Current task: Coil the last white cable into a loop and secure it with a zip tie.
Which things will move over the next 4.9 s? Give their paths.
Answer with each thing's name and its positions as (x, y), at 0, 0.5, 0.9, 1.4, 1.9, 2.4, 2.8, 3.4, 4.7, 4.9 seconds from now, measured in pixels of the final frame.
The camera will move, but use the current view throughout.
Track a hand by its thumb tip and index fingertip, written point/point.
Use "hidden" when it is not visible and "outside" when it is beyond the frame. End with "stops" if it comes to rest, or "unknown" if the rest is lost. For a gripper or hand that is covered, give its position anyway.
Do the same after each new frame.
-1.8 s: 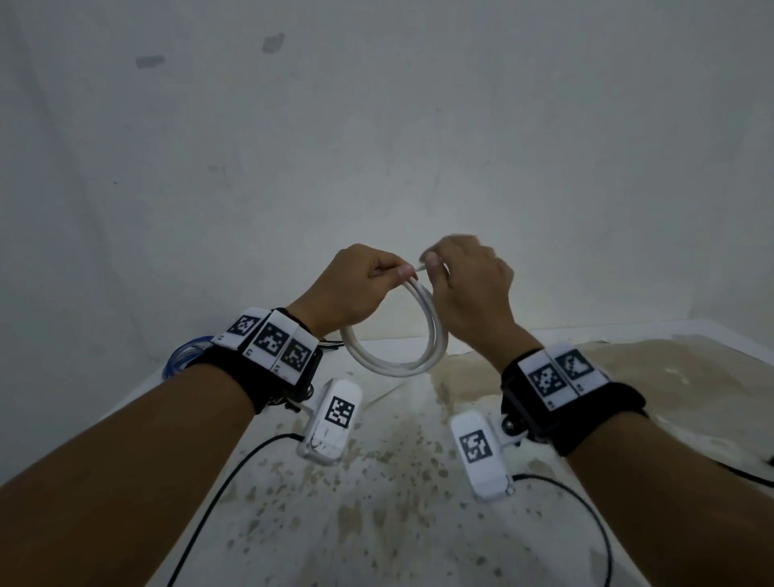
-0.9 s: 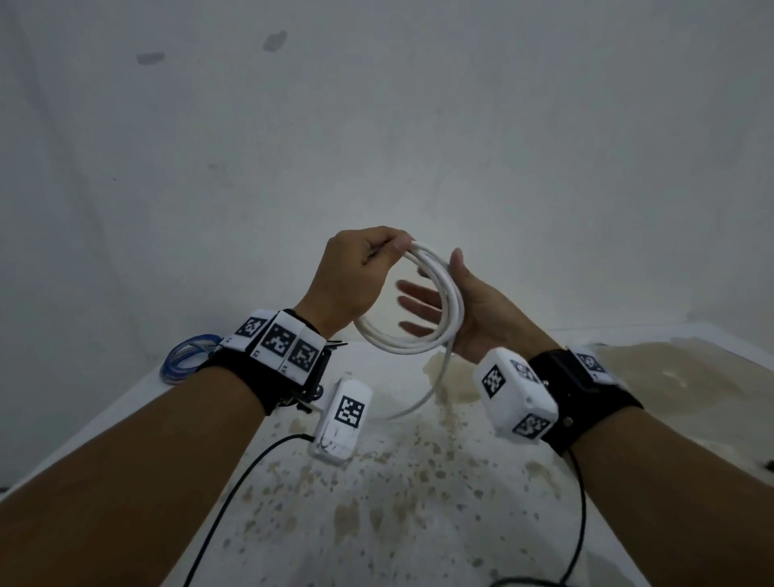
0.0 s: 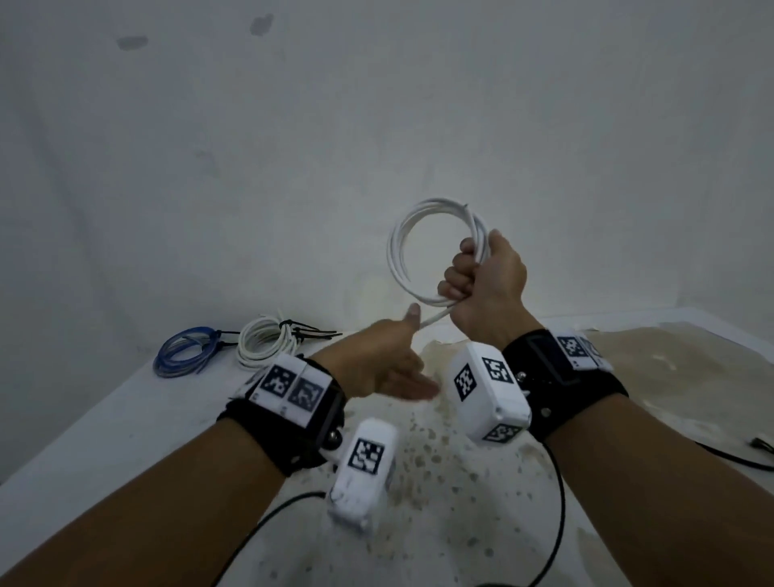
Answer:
white cable coil: (437, 252) (412, 304) (392, 323) (381, 324) (385, 307) (406, 338) (439, 360) (536, 405) (382, 346) (391, 340)
black zip tie: (740, 460) (740, 460) (740, 460) (740, 460) (740, 460) (740, 460) (740, 460) (740, 460) (385, 312) (408, 320)
left hand: (414, 303)/(420, 362) (352, 264)/(371, 270) (372, 260)/(395, 266) (393, 260)/(402, 278) (373, 242)/(384, 248) (403, 288)/(403, 296) (434, 301)/(430, 310) (543, 338)/(544, 349) (382, 296)/(383, 308) (387, 294)/(388, 305)
right hand: (488, 237)/(468, 252) (459, 267)/(443, 288) (423, 270)/(415, 301) (408, 270)/(391, 299) (421, 280)/(399, 276) (420, 270)/(416, 315) (454, 295)/(448, 328) (595, 326)/(585, 373) (391, 302)/(388, 300) (401, 301)/(397, 300)

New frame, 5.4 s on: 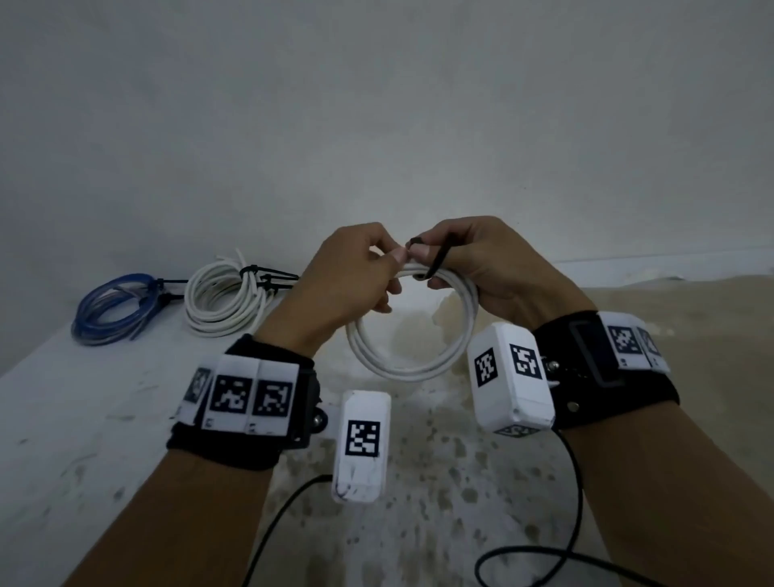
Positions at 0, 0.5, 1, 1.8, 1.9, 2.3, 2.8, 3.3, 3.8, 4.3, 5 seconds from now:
white cable coil: (411, 321) (407, 321) (382, 305) (386, 309) (385, 310) (380, 316) (390, 314) (406, 317) (418, 326) stops
black zip tie: (435, 260) (431, 245) (381, 231) (389, 253) (388, 254) (397, 256) (410, 257) (406, 236) (433, 237) (423, 224) (423, 225)
left hand: (402, 245)/(401, 262) (391, 242)/(398, 272) (358, 244)/(359, 267) (360, 241)/(357, 272) (361, 240)/(358, 271) (366, 249)/(368, 283) (391, 238)/(397, 268) (402, 237)/(396, 276) (417, 242)/(428, 274) (406, 241)/(419, 265) (403, 244)/(425, 260)
right hand: (412, 251)/(415, 251) (400, 242)/(409, 250) (367, 238)/(367, 239) (394, 235)/(381, 231) (393, 236)/(379, 233) (400, 235)/(384, 233) (394, 230)/(411, 242) (404, 214)/(414, 239) (428, 207)/(438, 229) (410, 217)/(422, 237) (409, 225)/(429, 251)

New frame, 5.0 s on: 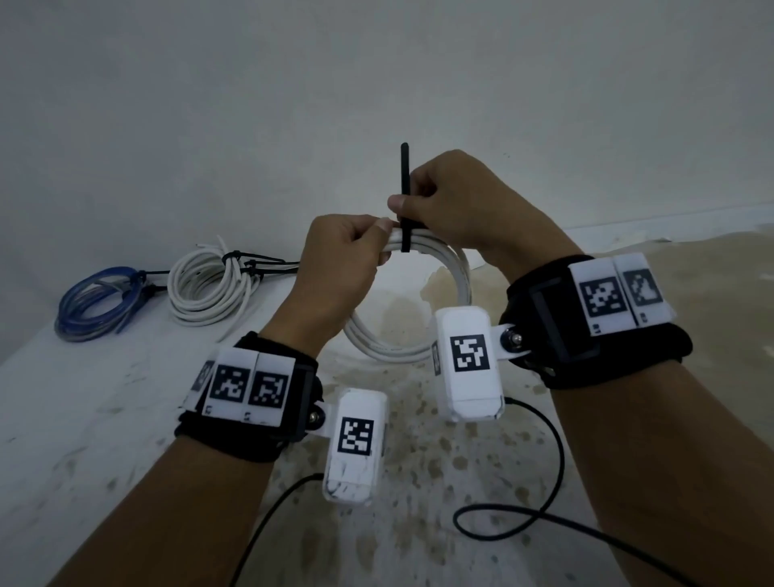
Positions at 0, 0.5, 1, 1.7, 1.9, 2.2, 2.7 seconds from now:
white cable coil: (405, 295) (406, 292) (375, 298) (159, 238) (136, 262) (138, 255) (181, 262)
black zip tie: (405, 200) (416, 196) (390, 215) (226, 156) (191, 221) (169, 224) (208, 244)
left hand: (382, 217)/(405, 233) (391, 204)/(405, 232) (370, 221)/(373, 253) (65, 221)/(118, 227) (55, 256)/(90, 249) (88, 257)/(113, 262) (129, 298)/(134, 298)
right hand: (387, 197)/(409, 223) (397, 186)/(410, 213) (381, 193)/(382, 229) (204, 139)/(201, 169) (182, 201)/(170, 234) (166, 233)/(155, 255) (207, 247)/(212, 257)

